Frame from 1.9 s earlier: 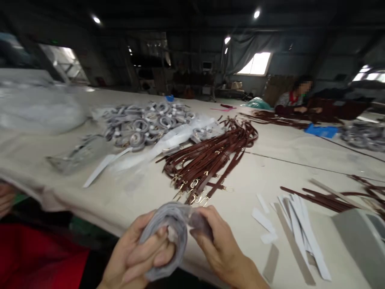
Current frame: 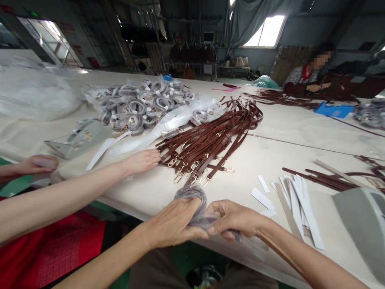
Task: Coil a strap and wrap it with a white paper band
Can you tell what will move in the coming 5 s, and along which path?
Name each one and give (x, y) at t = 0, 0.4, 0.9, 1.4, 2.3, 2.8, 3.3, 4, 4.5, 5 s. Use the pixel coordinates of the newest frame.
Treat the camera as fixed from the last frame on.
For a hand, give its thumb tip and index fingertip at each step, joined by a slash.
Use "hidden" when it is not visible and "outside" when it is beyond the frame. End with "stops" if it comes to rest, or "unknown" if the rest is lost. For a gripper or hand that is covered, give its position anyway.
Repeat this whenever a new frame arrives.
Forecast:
strap in translucent plastic sleeve: (194, 205) (202, 207) (215, 202) (212, 200) (214, 197) (213, 193) (213, 192) (211, 191) hidden hidden
white paper band with brown back: (289, 210) (289, 210) (289, 210) (289, 210) (289, 210) (289, 210) (289, 210) (289, 210) (309, 199) (336, 191)
left hand: (205, 233)/(196, 217) (206, 225)/(207, 221) (209, 213)/(210, 219) (207, 213)/(218, 204) (215, 211)/(217, 205) (214, 209)/(215, 203) (217, 211)/(214, 201) (213, 212)/(213, 201) unknown
right hand: (208, 236)/(209, 224) (224, 220)/(221, 226) (229, 210)/(217, 204) (227, 209)/(216, 204) (241, 196)/(233, 185) (287, 226)/(271, 218) (322, 267)/(315, 270) (285, 221)/(290, 218) (287, 225)/(287, 223) (294, 218)/(291, 223)

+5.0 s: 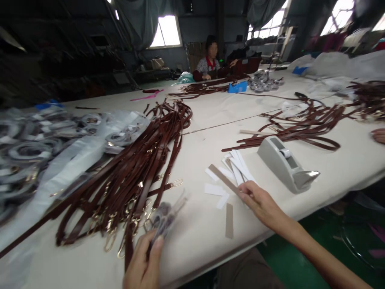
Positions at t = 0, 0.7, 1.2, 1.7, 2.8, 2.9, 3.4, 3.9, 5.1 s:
strap in translucent plastic sleeve: hidden (168, 223) (184, 228) (188, 230) (197, 246) (194, 247) (194, 240) (190, 246) (181, 250)
white paper band with brown back: (226, 181) (189, 231) (163, 219) (156, 229) (164, 256) (163, 259) (157, 255) (145, 263) outside
right hand: (242, 195)/(242, 199) (208, 232)/(212, 238) (187, 230)/(191, 242) (194, 237)/(202, 248) (197, 251)/(200, 256) (197, 252)/(200, 256) (190, 240)/(200, 229) (197, 236)/(196, 245) (202, 249)/(174, 253)

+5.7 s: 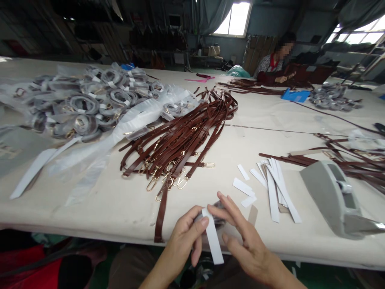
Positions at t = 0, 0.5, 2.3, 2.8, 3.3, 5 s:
strap in translucent plastic sleeve: (212, 214) (219, 210) hidden hidden (255, 198) (253, 207)
white paper band with brown back: (212, 234) (220, 225) hidden hidden (246, 200) (247, 211)
small piece of clear tape: hidden hidden (364, 212) (382, 238) (347, 244) (251, 218)
left hand: (210, 217)/(212, 222) (213, 234)/(222, 215) unknown
right hand: (229, 234)/(224, 201) (227, 238)/(221, 234) (359, 200)/(364, 213) outside (348, 236)/(346, 249) (253, 219)/(247, 230)

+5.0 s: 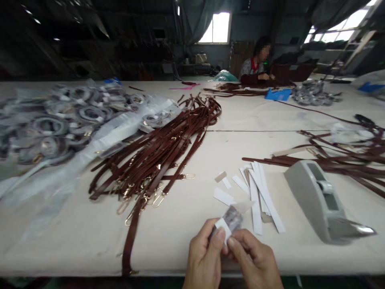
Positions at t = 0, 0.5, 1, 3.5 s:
strap in translucent plastic sleeve: (229, 224) (223, 239) (217, 255) hidden
white paper band with brown back: (222, 230) (221, 234) (220, 238) hidden

